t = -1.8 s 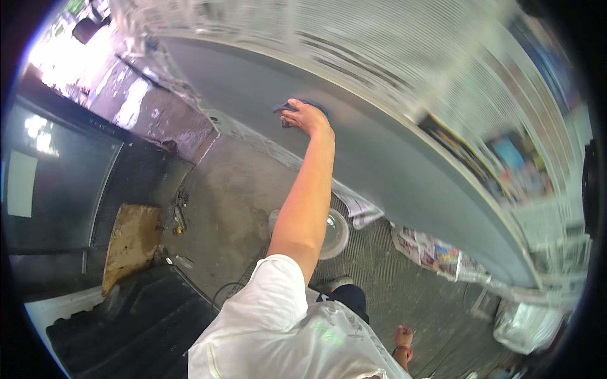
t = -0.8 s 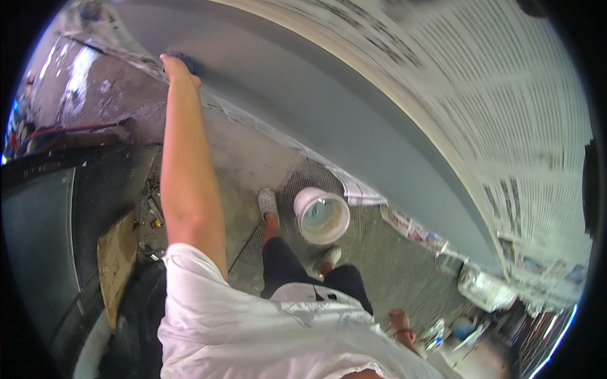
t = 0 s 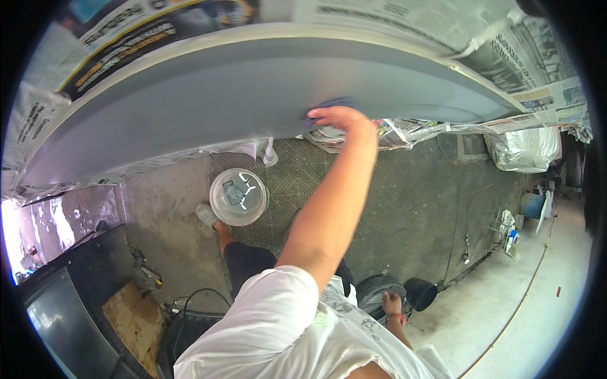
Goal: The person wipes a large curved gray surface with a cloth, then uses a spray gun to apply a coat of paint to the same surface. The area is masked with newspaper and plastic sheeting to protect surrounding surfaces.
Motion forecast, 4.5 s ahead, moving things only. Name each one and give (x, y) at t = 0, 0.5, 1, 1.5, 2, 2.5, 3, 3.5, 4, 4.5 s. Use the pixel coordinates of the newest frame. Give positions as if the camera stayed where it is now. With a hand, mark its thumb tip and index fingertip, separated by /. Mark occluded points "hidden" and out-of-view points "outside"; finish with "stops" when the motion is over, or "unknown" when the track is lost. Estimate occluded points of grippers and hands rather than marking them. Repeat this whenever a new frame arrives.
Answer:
dark blue cloth: (334, 106) (310, 115) (135, 146) (75, 166) (124, 153) (278, 122) (372, 180) (318, 87) (207, 122) (245, 112)
left hand: (308, 116)/(319, 121) (285, 123)/(295, 112) (118, 159)/(133, 158) (61, 180)/(70, 173) (109, 164)/(123, 160) (255, 132)/(273, 131) (352, 160)/(373, 157) (330, 291)/(331, 281) (366, 259)/(369, 253) (349, 247)/(352, 241)
right hand: (384, 293)/(385, 294) (387, 289)/(390, 288) (386, 247)/(387, 240) (376, 234)/(383, 229) (392, 231)/(401, 230) (415, 213)/(417, 210) (364, 182)/(356, 160) (359, 103)/(337, 99) (223, 117)/(216, 121) (261, 104)/(252, 112)

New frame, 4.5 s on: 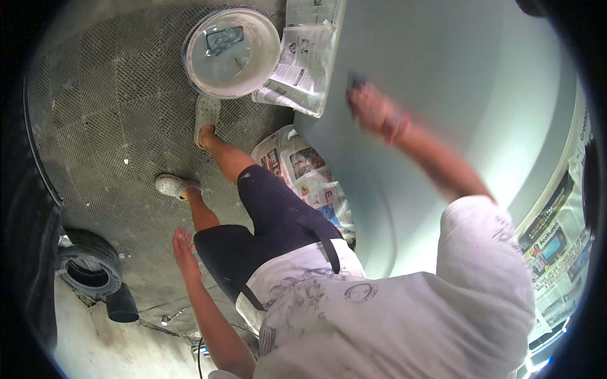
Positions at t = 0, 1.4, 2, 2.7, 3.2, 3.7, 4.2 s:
dark blue cloth: (356, 91) (356, 244) (432, 65) hidden outside hidden outside
left hand: (178, 234)/(178, 227) (153, 253)/(155, 240) (136, 227)/(139, 218) (106, 42)/(111, 56) outside outside outside
right hand: (361, 114)/(353, 98) (361, 265)/(357, 255) (418, 104)/(415, 82) outside outside outside outside

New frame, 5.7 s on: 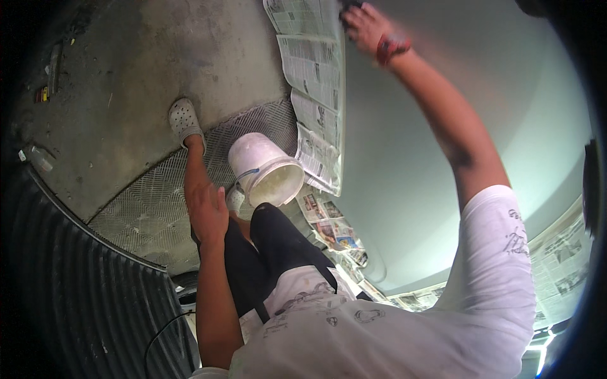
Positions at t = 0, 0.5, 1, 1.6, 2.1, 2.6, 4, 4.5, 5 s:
dark blue cloth: (350, 9) (343, 181) (383, 170) (286, 261) (269, 281) (256, 298) (249, 282) stops
white plastic bucket: (267, 171) (267, 171) (266, 174) (249, 161) (263, 168) (267, 221) (249, 273) stops
dark sandpaper piece: (256, 155) (256, 155) (256, 155) (255, 153) (274, 173) (273, 226) (251, 270) stops
left hand: (222, 191)/(210, 187) (230, 209)/(218, 204) (260, 206)/(250, 197) (243, 160)/(227, 143) (253, 180)/(255, 180) (274, 220)/(267, 229) (300, 264)/(295, 256) (382, 320)/(387, 316) (363, 330)/(365, 329)
right hand: (366, 44)/(355, 31) (348, 204)/(346, 193) (369, 195)/(372, 180) (290, 264)/(290, 254) (263, 284)/(266, 275) (246, 297)/(249, 291) (242, 275)/(239, 277) (266, 302)/(252, 298) (281, 307)/(274, 300)

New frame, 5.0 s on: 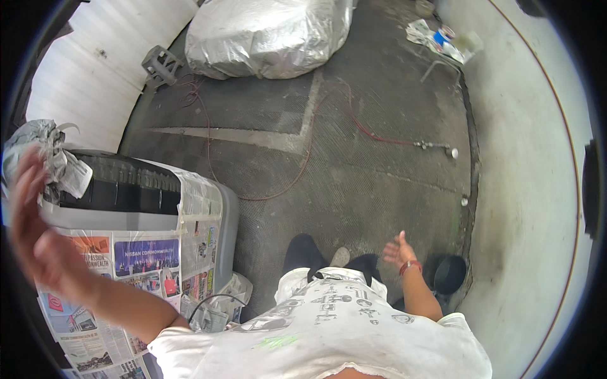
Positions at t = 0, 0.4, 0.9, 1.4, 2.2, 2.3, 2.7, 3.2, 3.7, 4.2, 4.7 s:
dark blue cloth: (357, 321) (357, 321) (357, 321) (357, 321) (357, 321) (357, 321) (357, 321) (357, 321) (357, 316) (363, 322) (366, 312)
white plastic bucket: (344, 327) (344, 327) (344, 327) (344, 327) (344, 327) (344, 327) (344, 327) (344, 327) (344, 327) (345, 327) (345, 312)
left hand: (67, 184)/(62, 136) (269, 69)/(272, 69) (400, 138)/(397, 137) (440, 164)/(431, 174) (408, 166)/(400, 174) (398, 178)/(391, 187) (417, 244)/(415, 244) (377, 300)/(377, 299) (358, 305)/(358, 310) (367, 312)/(366, 310) (367, 304)/(368, 302)
right hand: (401, 232)/(395, 240) (411, 197)/(413, 201) (441, 213)/(438, 220) (451, 137)/(450, 142) (436, 125)/(436, 129) (425, 121)/(425, 125) (382, 109)/(382, 110) (379, 190)/(372, 184) (327, 316)/(315, 305) (335, 339)/(323, 337) (358, 307)/(354, 302)

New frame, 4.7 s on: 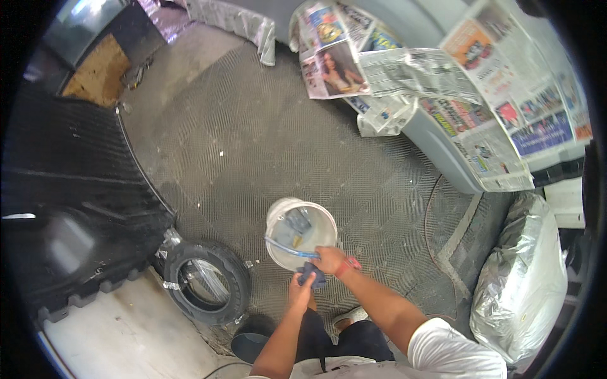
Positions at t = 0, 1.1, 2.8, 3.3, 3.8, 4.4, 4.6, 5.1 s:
dark blue cloth: (311, 275) (471, 339) (543, 216) (542, 178) (540, 140) (512, 73) (500, 53) (475, 15)
white plastic bucket: (301, 234) (457, 329) (526, 213) (531, 180) (533, 145) (509, 74) (498, 53) (473, 15)
left hand: (313, 275)/(310, 274) (486, 265)/(479, 263) unknown
right hand: (313, 261)/(318, 256) (472, 336)/(465, 333) (541, 225)/(539, 221) (539, 181)/(537, 180) (540, 143)/(537, 146) (511, 72)/(509, 77) (499, 51)/(498, 56) (471, 11)/(470, 15)

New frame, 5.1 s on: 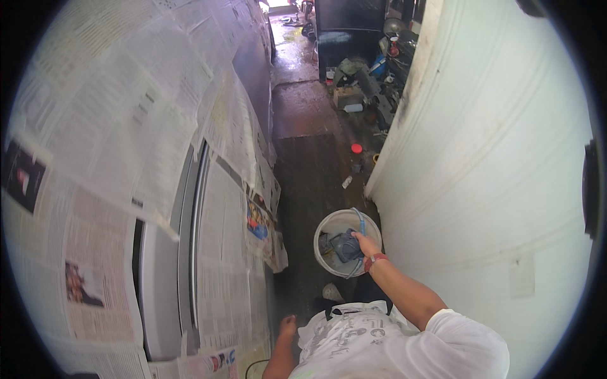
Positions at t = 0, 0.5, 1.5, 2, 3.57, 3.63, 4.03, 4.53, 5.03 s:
dark blue cloth: (347, 246) (324, 183) (363, 101) (358, 109) (292, 118) (292, 119) (291, 117) (286, 119) (283, 120)
white plastic bucket: (347, 244) (328, 176) (349, 99) (352, 103) stops
dark sandpaper piece: hidden hidden (347, 101) (353, 103) (375, 116) (373, 115) (369, 97) (323, 59) (305, 92)
left hand: (292, 314)/(293, 317) (289, 271)/(292, 276) (320, 16)/(323, 16) (299, 68)/(294, 73) (288, 114)/(288, 119) (288, 115)/(287, 120) (287, 116)/(289, 117) (282, 117)/(283, 119) (278, 118)/(276, 122)
right hand: (353, 232)/(351, 239) (323, 172)/(323, 179) (359, 94)/(359, 99) (356, 103)/(361, 109) (374, 118)/(373, 114) (374, 114)/(373, 110) (369, 94)/(371, 90) (325, 57)/(319, 56) (307, 89)/(306, 89)

